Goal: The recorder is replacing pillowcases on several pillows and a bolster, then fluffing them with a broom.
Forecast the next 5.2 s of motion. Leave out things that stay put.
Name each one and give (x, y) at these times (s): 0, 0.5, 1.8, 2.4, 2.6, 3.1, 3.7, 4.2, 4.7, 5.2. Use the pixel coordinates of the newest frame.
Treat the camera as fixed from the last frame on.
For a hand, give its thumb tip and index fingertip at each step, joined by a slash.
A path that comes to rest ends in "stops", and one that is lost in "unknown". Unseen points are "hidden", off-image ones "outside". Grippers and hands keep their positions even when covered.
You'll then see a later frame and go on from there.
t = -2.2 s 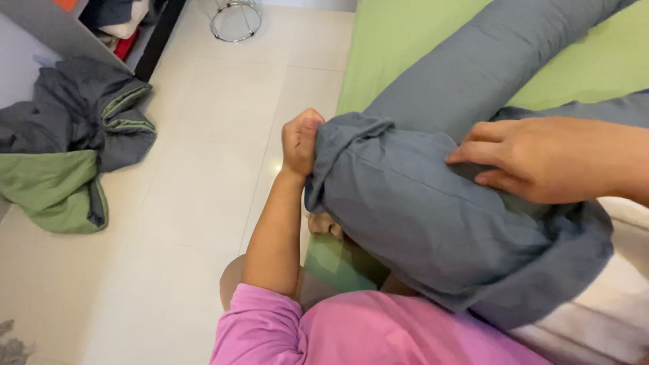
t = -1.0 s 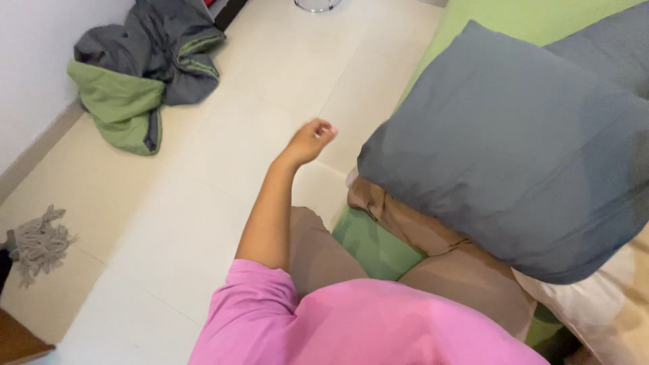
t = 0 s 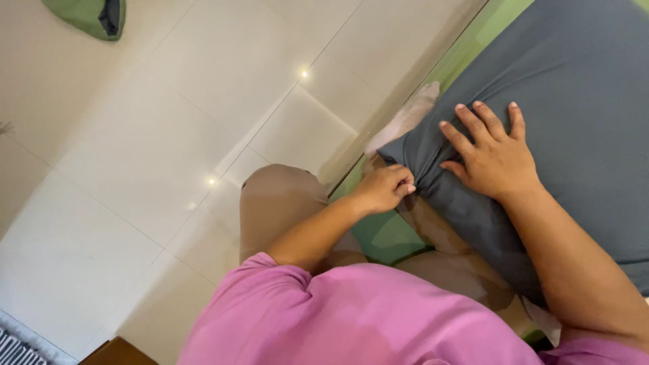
cream pillow: (542, 322) (631, 306) (622, 302) (623, 309) (624, 312) (625, 317) outside outside outside (600, 339)
gray pillowcase: (548, 132) (539, 137) (535, 132) (529, 132) (530, 138) (565, 139) (616, 149) outside (603, 170) (575, 190)
left hand: (413, 187)/(408, 184) (391, 168)/(392, 160) (400, 161)/(395, 150) (389, 157)/(387, 157) (392, 161)/(393, 166) (414, 139)/(414, 124) (435, 116)/(425, 104) (530, 37)/(498, 30) (435, 121)/(428, 98) (429, 111)/(422, 89)
right hand: (445, 165)/(441, 128) (437, 172)/(442, 169) (429, 178)/(432, 174) (431, 170)/(426, 162) (435, 173)/(429, 167) (454, 201)/(448, 187) (642, 249)/outside outside outside outside

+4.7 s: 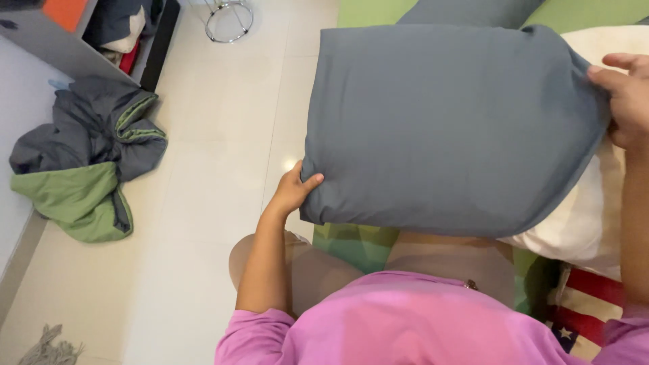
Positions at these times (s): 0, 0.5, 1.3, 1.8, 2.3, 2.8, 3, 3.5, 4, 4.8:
cream pillow: (583, 208) (569, 242) (513, 104) (351, 138) (344, 174) (254, 261) (276, 242) (287, 238) (282, 261) (311, 152)
gray pillowcase: (446, 127) (453, 148) (333, 53) (235, 195) (259, 194) (211, 137) (226, 142) (226, 171) (236, 178) (198, 74)
left hand: (321, 173)/(311, 161) (315, 169)/(308, 157) (228, 154)/(209, 143) (286, 160)/(256, 151) (250, 126)/(252, 126) (253, 231)/(259, 216) (224, 248)/(230, 210) (206, 244)/(209, 243) (200, 269)/(193, 269) (412, 161)/(400, 151)
right hand: (597, 68)/(608, 55) (602, 49)/(619, 49) unknown

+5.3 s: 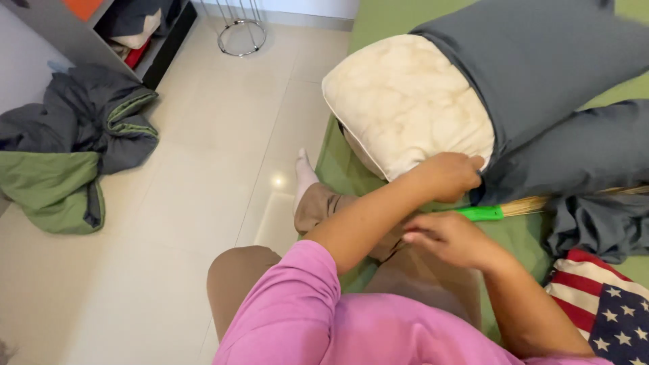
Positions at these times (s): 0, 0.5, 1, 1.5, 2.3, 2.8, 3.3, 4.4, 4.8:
cream pillow: (411, 106) (416, 136) (472, 200) (466, 198) (457, 208) (430, 203) (561, 107) (503, 134) (465, 181)
gray pillowcase: (532, 66) (531, 73) (521, 76) (533, 81) (516, 94) (500, 104) (477, 126) (518, 58) (485, 92)
left hand: (462, 191)/(463, 189) (391, 68)/(374, 44) (387, 194)/(372, 161) (430, 166)/(419, 142) (397, 151)/(396, 139) (364, 157)/(366, 161) (453, 148)/(463, 147) (408, 186)/(401, 167) (406, 243)/(387, 223)
right hand: (410, 234)/(406, 228) (497, 187)/(501, 183) (567, 188)/(603, 166) (515, 147)/(513, 138) (573, 198)/(574, 192) (510, 196)/(520, 201) (544, 156)/(588, 116) (454, 171)/(438, 142) (421, 221)/(403, 208)

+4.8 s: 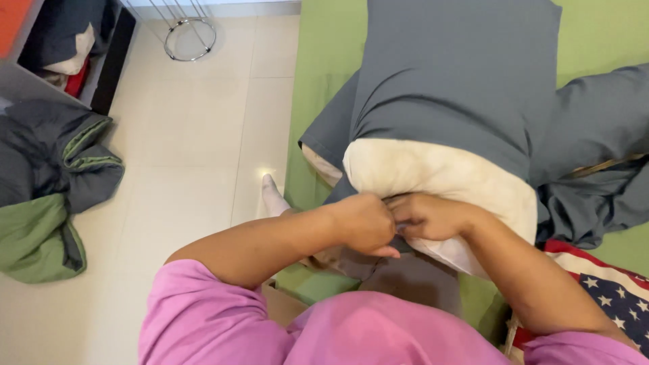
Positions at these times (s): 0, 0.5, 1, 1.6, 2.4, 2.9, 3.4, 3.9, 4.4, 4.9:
cream pillow: (446, 182) (454, 229) (438, 222) (442, 144) (411, 88) (447, 139) (460, 152) (472, 189) (453, 192) (446, 218)
gray pillowcase: (456, 81) (474, 96) (481, 99) (458, 57) (402, 29) (459, 78) (468, 118) (475, 128) (462, 123) (492, 122)
left hand: (391, 259)/(370, 237) (371, 231)/(348, 210) (368, 218)/(362, 208) (437, 195)/(470, 173) (413, 141)/(460, 125) (446, 176)/(484, 168) (389, 173)/(372, 166) (414, 181)/(413, 155) (406, 194)/(397, 151) (362, 173)/(353, 151)
right hand: (405, 232)/(384, 220) (384, 225)/(370, 201) (430, 199)/(428, 180) (582, 216)/(571, 177) (414, 173)/(396, 129) (475, 215)/(519, 212) (546, 189)/(572, 195) (609, 159)/(635, 145) (524, 168)/(564, 154) (619, 187)/(613, 164)

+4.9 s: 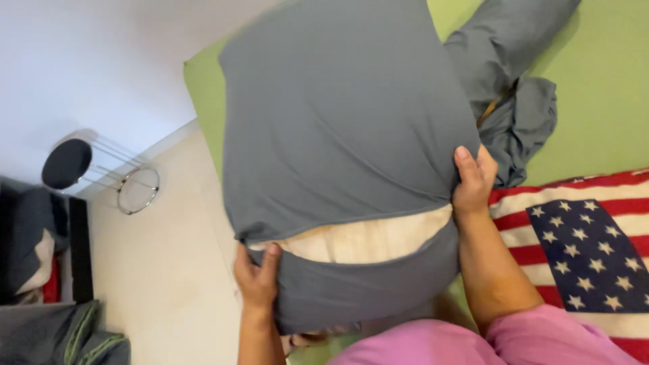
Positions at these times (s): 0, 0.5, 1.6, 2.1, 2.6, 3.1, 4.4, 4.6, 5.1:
cream pillow: (360, 238) (345, 151) hidden hidden hidden hidden hidden hidden hidden
gray pillowcase: (345, 147) (362, 102) hidden hidden hidden hidden hidden hidden hidden
gray pillowcase: (519, 127) (513, 126) outside outside outside outside outside outside outside
left hand: (274, 241)/(260, 227) (344, 192)/(325, 157) outside/(156, 358) outside/(219, 355) (224, 350)/(222, 353) outside (245, 359)/(218, 341) (226, 350)/(228, 344) outside
right hand: (458, 144)/(450, 127) (452, 157)/(469, 145) (231, 343)/(210, 331) (257, 295)/(248, 296) (254, 310)/(253, 302) (267, 253)/(270, 247) (260, 320)/(249, 320) (259, 311)/(250, 306) (259, 272)/(255, 267)

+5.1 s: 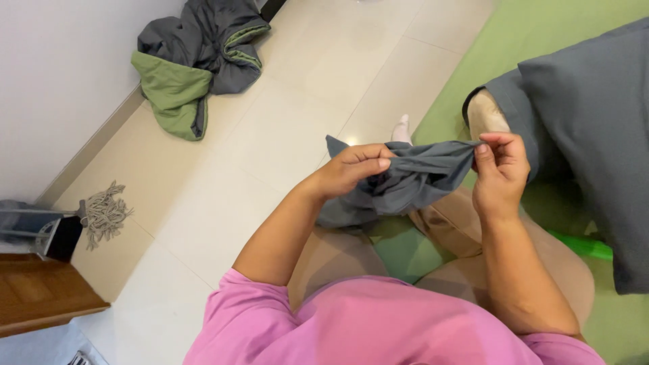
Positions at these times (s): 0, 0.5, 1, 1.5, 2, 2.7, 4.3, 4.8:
gray pillowcase: (401, 180) (393, 172) (424, 191) (480, 173) (477, 155) (429, 183) (405, 85) (488, 164)
left hand: (386, 167)/(390, 174) (380, 124)/(391, 126) (419, 181)/(420, 153) (365, 121)/(368, 122) (405, 142)/(411, 140) (427, 213)/(418, 156) (271, 106)/(284, 91) (430, 221)/(434, 211)
right hand: (477, 145)/(481, 138) (436, 188)/(428, 163) (497, 171)/(486, 163) (646, 160)/(628, 134) (596, 164)/(629, 128) (448, 163)/(458, 155) (615, 21)/(606, 22) (607, 106)/(609, 89)

